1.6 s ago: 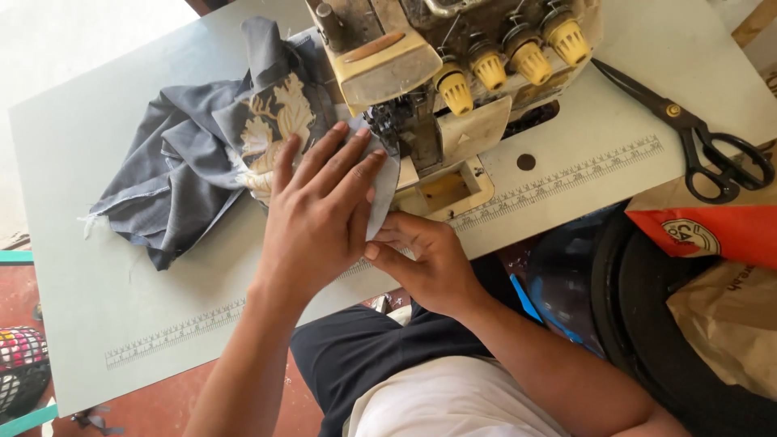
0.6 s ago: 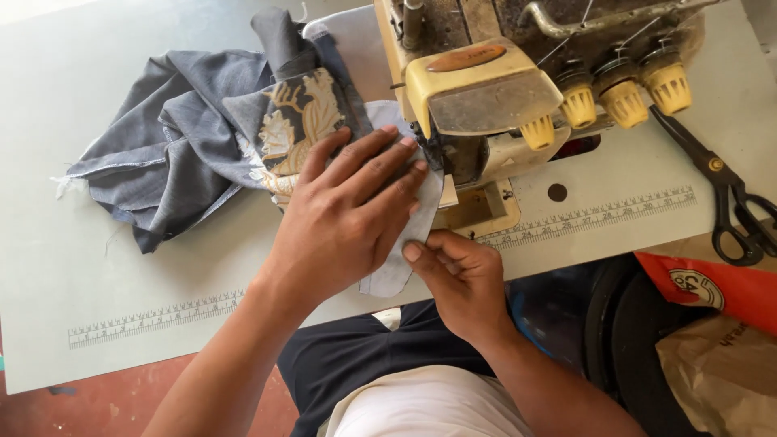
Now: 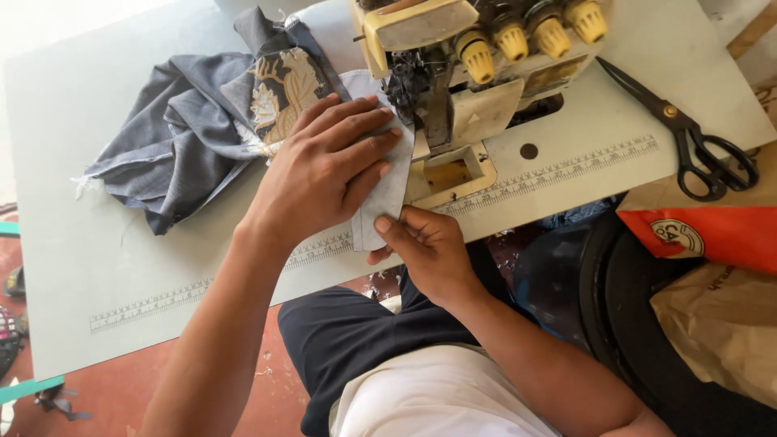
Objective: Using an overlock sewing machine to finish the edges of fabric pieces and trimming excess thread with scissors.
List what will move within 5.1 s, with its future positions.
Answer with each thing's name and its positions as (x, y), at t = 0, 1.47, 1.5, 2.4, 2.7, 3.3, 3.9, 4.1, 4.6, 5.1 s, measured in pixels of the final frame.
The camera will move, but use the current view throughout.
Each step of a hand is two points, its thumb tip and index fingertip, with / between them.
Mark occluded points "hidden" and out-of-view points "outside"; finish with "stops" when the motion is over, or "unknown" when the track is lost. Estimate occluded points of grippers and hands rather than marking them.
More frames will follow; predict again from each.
gray embroidered fabric garment: (249, 134) (257, 122) (255, 127) (247, 108) (241, 99) (233, 96) (232, 97) (227, 102) (226, 122) (230, 111)
left hand: (388, 162)/(399, 139) (409, 153)/(403, 123) (408, 153)/(402, 123) (401, 145)/(386, 96) (399, 136)/(384, 99) (358, 161)/(394, 145) (345, 159)/(394, 140) (346, 161)/(396, 132) (363, 135)/(394, 108) (355, 150)/(397, 108)
right hand: (378, 223)/(382, 246) (411, 221)/(404, 238) (410, 221)/(404, 239) (416, 197)/(414, 210) (414, 175)/(414, 192) (410, 154)/(416, 188) (417, 151)/(439, 191) (470, 160)/(480, 192) (515, 169)/(532, 183) (514, 162)/(525, 178)

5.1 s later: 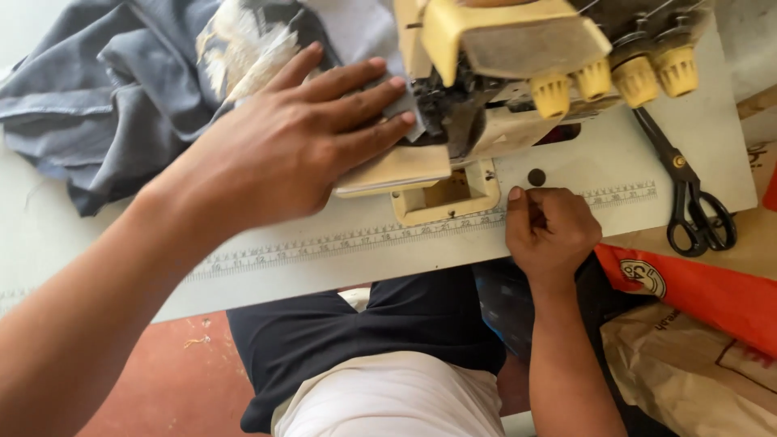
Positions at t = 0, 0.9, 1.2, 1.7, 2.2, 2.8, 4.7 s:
gray embroidered fabric garment: (194, 79) (248, 77) (267, 95) (201, 87) (197, 64) (257, 64) (109, 100)
black tailor's scissors: (682, 171) (682, 171) (682, 171) (682, 171) (682, 171) (682, 171) (580, 181)
left hand: (355, 156)/(417, 116) (404, 202)/(421, 123) (420, 203)/(424, 127) (419, 210)/(419, 126) (422, 194)/(414, 101) (424, 208)/(420, 109) (328, 174)/(326, 125)
right hand: (519, 189)/(525, 207) (522, 187)/(524, 208) (523, 186)/(525, 204) (518, 190)/(525, 212) (523, 184)/(527, 209) (520, 186)/(524, 206) (573, 196)/(571, 186)

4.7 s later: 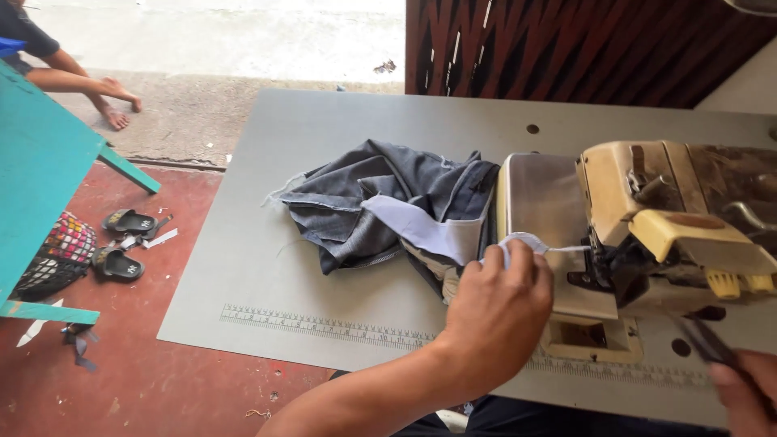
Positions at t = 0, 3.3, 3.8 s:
gray embroidered fabric garment: (401, 212) (362, 209) (445, 255)
black tailor's scissors: (722, 358) hidden outside
left hand: (522, 288)/(529, 256) (227, 166)/(225, 159) (589, 290)/(607, 281)
right hand: (718, 369)/(713, 359) (394, 239)/(417, 237) (546, 373)/(542, 343)

